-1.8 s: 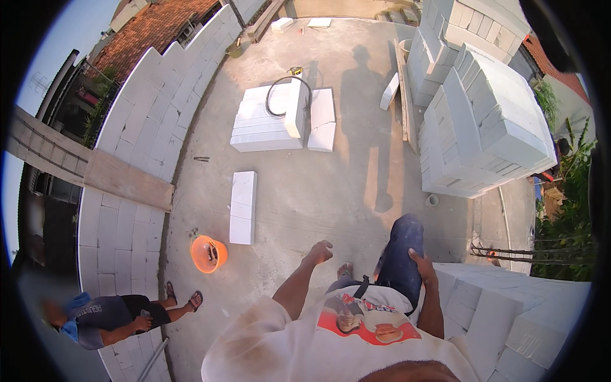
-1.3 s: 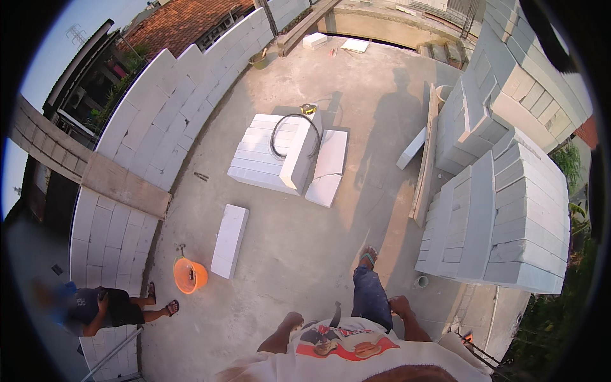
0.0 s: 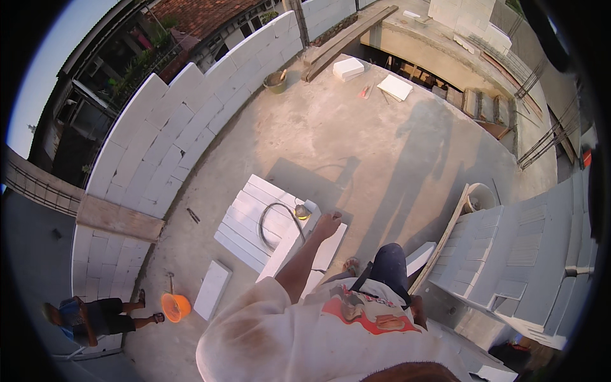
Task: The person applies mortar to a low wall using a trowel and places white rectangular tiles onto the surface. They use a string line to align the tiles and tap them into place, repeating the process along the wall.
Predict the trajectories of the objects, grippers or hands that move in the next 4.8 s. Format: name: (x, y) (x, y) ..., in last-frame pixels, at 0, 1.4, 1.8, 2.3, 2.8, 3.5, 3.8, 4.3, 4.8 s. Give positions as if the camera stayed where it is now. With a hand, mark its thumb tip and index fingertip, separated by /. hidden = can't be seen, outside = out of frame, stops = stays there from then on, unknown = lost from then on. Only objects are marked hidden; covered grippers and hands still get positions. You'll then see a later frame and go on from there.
steel trowel with wooden handle: (282, 78) (282, 78) (282, 78) (282, 78) (283, 77) (284, 73) (288, 72) (254, 43) (241, 69)
left hand: (340, 220)/(338, 214) (289, 129)/(289, 131) (267, 106)/(267, 111) (285, 94)/(270, 104) (281, 101)/(273, 109) stops
right hand: (405, 300)/(406, 300) (353, 96)/(358, 98) (343, 89)/(345, 89) (296, 64)/(298, 65) (284, 73)/(282, 72) (295, 71)/(296, 71) (294, 76)/(296, 76) (254, 52)/(257, 51) (248, 68)/(249, 66)

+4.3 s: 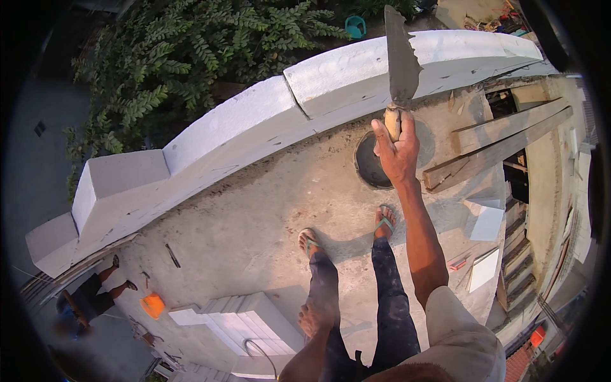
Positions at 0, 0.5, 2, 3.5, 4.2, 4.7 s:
steel trowel with wooden handle: (401, 72) (294, 161) (392, 160) (248, 205) (391, 167) (417, 145)
right hand: (376, 123)/(388, 115) (313, 204)/(322, 187) (391, 180)/(399, 176) (279, 231)/(272, 213) (391, 184)/(396, 185) (413, 185)/(408, 179)

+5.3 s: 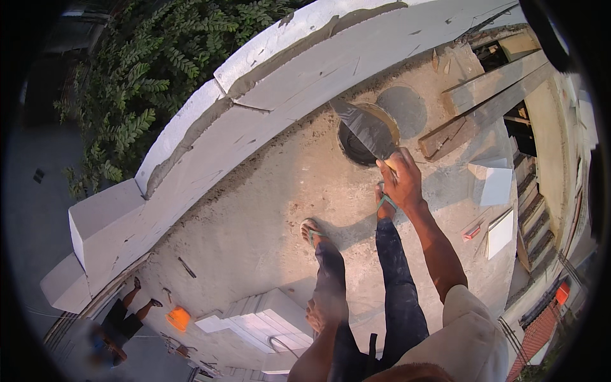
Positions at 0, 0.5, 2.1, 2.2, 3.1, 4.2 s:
steel trowel with wooden handle: (371, 135) (379, 137) (345, 147) (356, 151) (375, 154) outside
right hand: (381, 164)/(388, 159) (379, 156)/(388, 153) (359, 195)/(368, 181) (367, 193)/(375, 184) (387, 183)/(392, 184) (418, 36)/(410, 18)

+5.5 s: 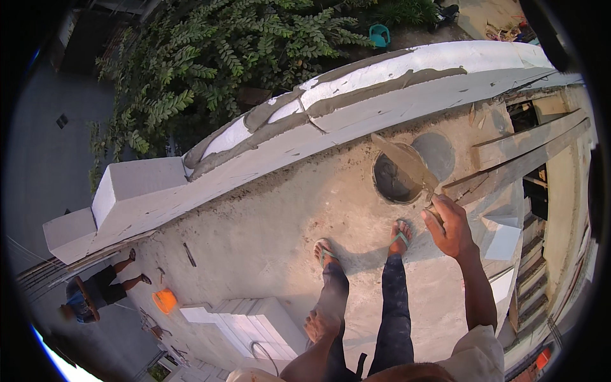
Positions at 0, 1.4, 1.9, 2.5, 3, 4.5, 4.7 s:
steel trowel with wooden handle: (411, 167) (410, 173) (369, 200) (199, 178) (149, 194) (397, 189) (397, 189)
right hand: (424, 213)/(428, 200) (401, 193)/(410, 193) (379, 228)/(384, 227) (207, 230)/(218, 223) (160, 255)/(165, 235) (395, 254)/(397, 243) (339, 302)/(332, 290)

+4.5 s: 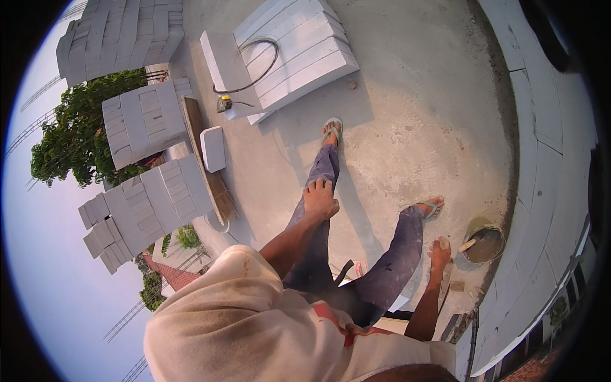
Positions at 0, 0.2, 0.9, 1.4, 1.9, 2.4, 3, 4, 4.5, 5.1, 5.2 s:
black and yellow tape measure: (224, 104) (224, 104) (224, 104) (237, 126) (305, 182) (303, 184) (298, 156) stops
coil of black wire: (245, 66) (245, 66) (245, 66) (229, 75) (235, 164) (274, 151) stops
white rectangular block: (226, 69) (226, 69) (226, 69) (226, 69) (226, 69) (226, 69) (226, 69) (198, 141) (301, 245) (395, 353) (410, 359)
left hand: (335, 199)/(330, 181) (323, 191)/(315, 180) (253, 117)/(227, 111) (250, 126)/(242, 130) (314, 183)/(310, 185) (313, 182)/(306, 189) (271, 137)/(268, 143) (181, 148)/(183, 142) (238, 250)/(244, 215) (360, 312)/(404, 304) (391, 312)/(429, 305)
right hand: (436, 238)/(441, 236) (396, 179)/(408, 168) (293, 109)/(290, 93) (226, 83)/(230, 81) (227, 171)/(221, 164) (279, 137)/(284, 125) (354, 127)/(364, 121) (350, 253)/(364, 250) (337, 259)/(348, 249) (406, 352)/(425, 353) (413, 354)/(435, 356)

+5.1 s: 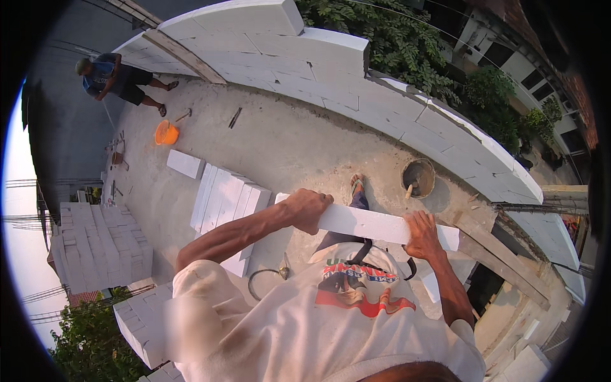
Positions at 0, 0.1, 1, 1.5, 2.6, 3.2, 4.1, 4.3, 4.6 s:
white rectangular block: (366, 223) (375, 215) (443, 87) (434, 81) (427, 87) (408, 82) (411, 83) (427, 91) (427, 94)
left hand: (314, 223)/(325, 203) (325, 210)/(336, 192) (406, 70)/(414, 67) (393, 71)/(404, 66) (386, 72)/(401, 63) (357, 68)/(374, 52) stops
right hand: (412, 238)/(407, 217) (418, 233)/(416, 210) (475, 123)/(475, 94) (465, 112)/(462, 86) (458, 116)/(455, 90) (460, 117)/(457, 91) (462, 120)/(459, 91) (485, 137)/(483, 107) (489, 145)/(489, 121)

